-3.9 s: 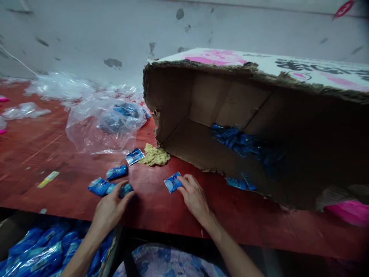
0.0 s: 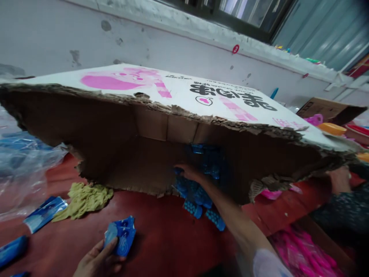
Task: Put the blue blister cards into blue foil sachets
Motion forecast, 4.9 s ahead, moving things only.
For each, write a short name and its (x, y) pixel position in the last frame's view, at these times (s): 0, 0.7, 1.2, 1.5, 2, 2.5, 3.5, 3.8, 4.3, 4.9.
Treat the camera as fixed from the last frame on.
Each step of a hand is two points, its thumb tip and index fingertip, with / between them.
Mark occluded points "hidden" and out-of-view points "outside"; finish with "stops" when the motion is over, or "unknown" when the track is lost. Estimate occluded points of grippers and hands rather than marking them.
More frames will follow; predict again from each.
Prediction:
blue foil sachet: hidden (112, 257) (99, 276) outside (103, 276) outside outside outside outside outside
heap of blue blister cards: (199, 185) (195, 195) stops
right hand: (180, 172)/(173, 167) (118, 255)/(114, 258) (118, 253)/(117, 271) (176, 200)/(177, 189) (132, 253)/(132, 244) (131, 259)/(130, 251) (134, 250)/(132, 233) (132, 260)/(131, 234) (131, 259)/(128, 236) outside/(109, 269)

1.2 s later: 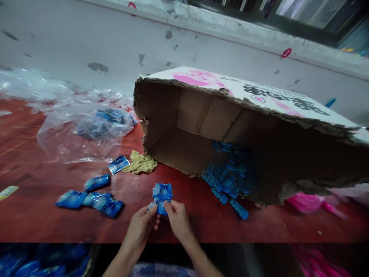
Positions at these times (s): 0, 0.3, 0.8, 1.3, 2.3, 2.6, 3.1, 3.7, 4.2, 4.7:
blue blister card: hidden hidden (177, 219) (174, 219) (176, 221) (174, 221) (174, 220) (171, 212) stops
left hand: (160, 206)/(159, 209) (158, 206)/(157, 212) (159, 204)/(159, 211) (158, 207)/(158, 215) (157, 206)/(157, 206) (160, 206)/(159, 206) (157, 206)/(156, 205) (163, 202)/(164, 201) (164, 203)/(164, 200) (168, 206)/(171, 205)
right hand: (167, 199)/(166, 211) (207, 181)/(208, 173) (179, 200)/(177, 197) (177, 204)/(176, 201) (178, 201)/(175, 191) (178, 205)/(177, 190) (179, 203)/(176, 190) (171, 212)/(166, 204) (170, 212)/(170, 194) (173, 216)/(172, 202)

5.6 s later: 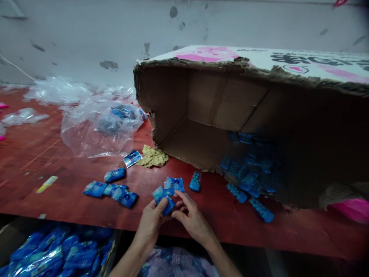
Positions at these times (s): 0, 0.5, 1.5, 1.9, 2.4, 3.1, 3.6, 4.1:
blue foil sachet: (164, 201) (133, 173) stops
blue foil sachet: hidden (172, 186) (170, 189) (172, 190) (174, 194) (170, 195) stops
blue blister card: (195, 182) (195, 182) (195, 182) (195, 182) (195, 182) (193, 191) (191, 205) (186, 208)
left hand: (166, 196)/(167, 196) (141, 199)/(138, 193) (175, 194)/(174, 198) (178, 193)/(176, 198) (176, 193)/(176, 198) (167, 194)/(169, 198) (168, 194)/(171, 198) (167, 192)/(169, 196)
right hand: (175, 212)/(173, 192) (181, 186)/(178, 188) (174, 194)/(177, 200) (179, 195)/(178, 201) (182, 194)/(182, 203) (193, 190)/(192, 184) (188, 204)/(185, 196) (187, 205)/(182, 198)

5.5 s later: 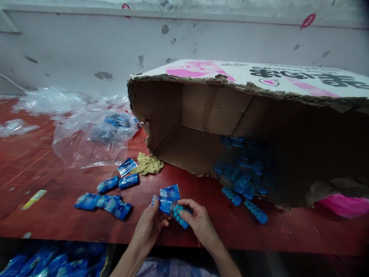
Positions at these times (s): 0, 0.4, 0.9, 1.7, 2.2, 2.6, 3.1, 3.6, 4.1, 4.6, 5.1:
blue foil sachet: (123, 211) (123, 211) (123, 211) (123, 211) (123, 211) (104, 220) (78, 234) stops
blue foil sachet: (87, 202) (87, 202) (87, 202) (87, 202) (87, 202) (69, 205) (43, 219) stops
blue foil sachet: (108, 185) (108, 185) (108, 185) (108, 185) (109, 182) (92, 190) (69, 201) stops
blue foil sachet: (129, 182) (129, 182) (129, 182) (129, 182) (129, 182) (116, 185) (84, 196) (95, 192) stops
blue foil sachet: (164, 205) (168, 200) (171, 208) (169, 207) (122, 193) (105, 200) (84, 208) stops
blue blister card: (231, 196) (231, 196) (231, 196) (231, 196) (231, 196) (231, 196) (231, 196) (231, 196) (231, 196) (223, 198) (217, 198)
left hand: (162, 199)/(166, 204) (169, 201)/(170, 204) (171, 207)/(177, 203) (173, 209)/(177, 208) (120, 187)/(111, 177) (108, 193)/(111, 184) (115, 176)/(113, 172) unknown
right hand: (180, 211)/(176, 205) (179, 213)/(176, 209) (179, 227)/(179, 192) (177, 215)/(176, 197) (145, 217)/(143, 191) (104, 223)/(111, 192) (140, 205)/(137, 193) (169, 199)/(170, 184) (169, 199)/(171, 182) (206, 204)/(205, 192) (172, 196)/(170, 189)

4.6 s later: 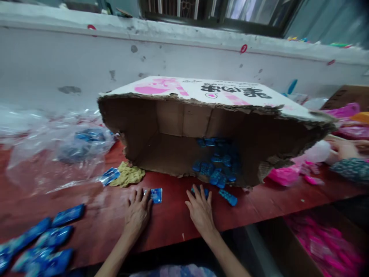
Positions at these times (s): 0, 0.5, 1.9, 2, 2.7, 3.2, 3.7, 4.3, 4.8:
blue foil sachet: (153, 195) (151, 198) (148, 202) (148, 200) (147, 214) (150, 214) stops
blue blister card: (200, 192) (196, 193) (196, 193) (196, 193) (196, 193) (196, 193) (196, 193) (192, 192) (165, 217)
left hand: (148, 199)/(148, 191) (148, 204)/(147, 193) (140, 211)/(139, 208) (144, 210)/(144, 210) (150, 213)/(152, 214) (154, 211)/(154, 212) (153, 213)/(154, 219) (148, 215)/(149, 221) (147, 215)/(150, 221)
right hand: (187, 201)/(185, 191) (154, 201)/(152, 195) (156, 197)/(154, 201) (155, 200)/(154, 204) (154, 211)/(154, 217) (156, 210)/(156, 215) (160, 207)/(163, 220) (191, 194)/(189, 187) (166, 223)/(161, 210)

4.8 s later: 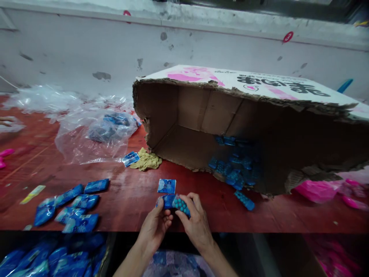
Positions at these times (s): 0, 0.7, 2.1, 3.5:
blue foil sachet: (167, 202) (166, 201) (169, 201) (120, 185)
left hand: (164, 200)/(166, 205) (163, 198)/(165, 204) (170, 200)/(171, 199) (121, 196)/(135, 189)
right hand: (182, 211)/(179, 198) (180, 212)/(177, 199) (175, 213)/(177, 202) (174, 190)/(171, 184)

